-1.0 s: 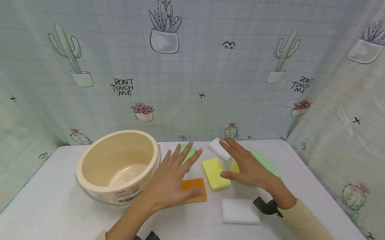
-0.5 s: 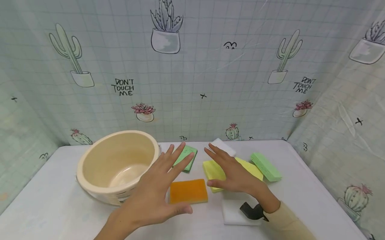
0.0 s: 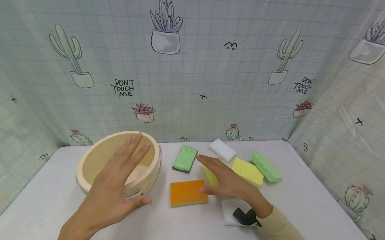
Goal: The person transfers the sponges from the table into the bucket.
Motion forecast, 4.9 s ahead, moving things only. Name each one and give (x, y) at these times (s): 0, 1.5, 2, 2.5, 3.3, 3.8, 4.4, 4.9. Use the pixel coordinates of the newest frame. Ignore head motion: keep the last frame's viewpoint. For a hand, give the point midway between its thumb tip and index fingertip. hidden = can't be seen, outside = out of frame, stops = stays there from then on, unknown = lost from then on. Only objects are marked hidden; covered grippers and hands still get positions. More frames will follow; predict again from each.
orange and yellow sponge: (189, 193) (189, 193) (189, 193) (189, 193) (190, 182) (190, 163) (172, 150) (150, 145)
left hand: (148, 172) (92, 155) (89, 158) stops
right hand: (197, 174) (196, 193) (197, 193) (197, 192) (200, 183) (201, 166) (183, 153) (161, 148)

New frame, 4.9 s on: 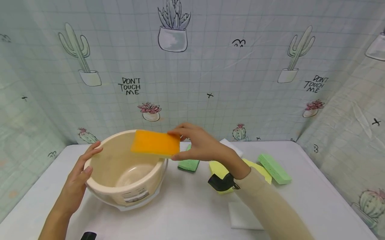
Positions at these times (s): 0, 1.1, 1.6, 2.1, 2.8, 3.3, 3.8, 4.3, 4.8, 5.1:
orange and yellow sponge: (156, 144) (124, 151) (125, 150) (135, 176) stops
large white sponge: (247, 216) (247, 216) (247, 216) (247, 216) (247, 216) (247, 216) (247, 216) (247, 216) (249, 228) (249, 229)
right hand: (168, 147) (136, 150) (137, 150) (136, 151) (164, 143) (190, 155) (213, 166) (227, 179) (237, 183) (242, 198)

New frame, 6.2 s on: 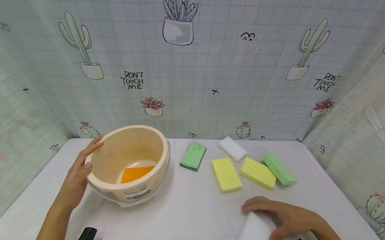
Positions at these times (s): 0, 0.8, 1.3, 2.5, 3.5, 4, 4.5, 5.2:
large white sponge: (255, 229) (248, 226) (239, 212) (201, 159) (145, 145) (134, 152) (128, 157) (135, 176)
right hand: (256, 225) (256, 220) (247, 203) (211, 158) (157, 143) (145, 149) (141, 153) (154, 143)

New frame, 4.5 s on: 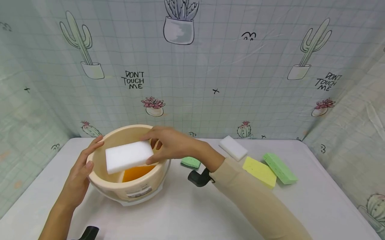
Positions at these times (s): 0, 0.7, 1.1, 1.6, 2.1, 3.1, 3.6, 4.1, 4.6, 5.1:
large white sponge: (129, 157) (136, 175) stops
green sponge with dark scouring pad: (191, 162) (191, 162) (191, 162) (191, 162) (191, 162) (189, 159) (188, 160) (189, 159) (191, 150) (190, 144)
right hand: (142, 152) (155, 143) (172, 142) (187, 148) (196, 153) (199, 157) (198, 159) (198, 160) (201, 154) (202, 149)

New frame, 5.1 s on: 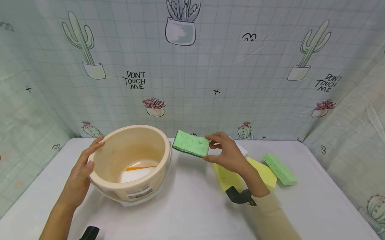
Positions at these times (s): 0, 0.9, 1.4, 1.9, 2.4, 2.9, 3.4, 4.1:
green sponge with dark scouring pad: (191, 144) (174, 136) (149, 138) (135, 143) (130, 144) (131, 147) (140, 165) (140, 165)
right hand: (203, 149) (189, 141) (165, 141) (149, 143) (143, 143) (143, 142) (148, 140) (181, 143)

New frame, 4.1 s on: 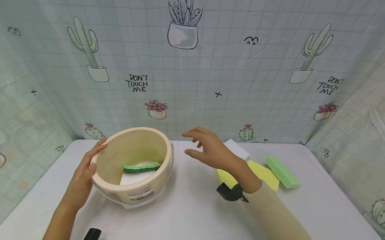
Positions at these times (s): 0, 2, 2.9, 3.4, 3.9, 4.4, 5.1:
yellow sponge: (227, 177) (227, 177) (230, 178) (228, 175) (225, 175) (222, 165) (205, 147)
right hand: (183, 145) (237, 187) (232, 184) (230, 182) (230, 182) (229, 171) (218, 155)

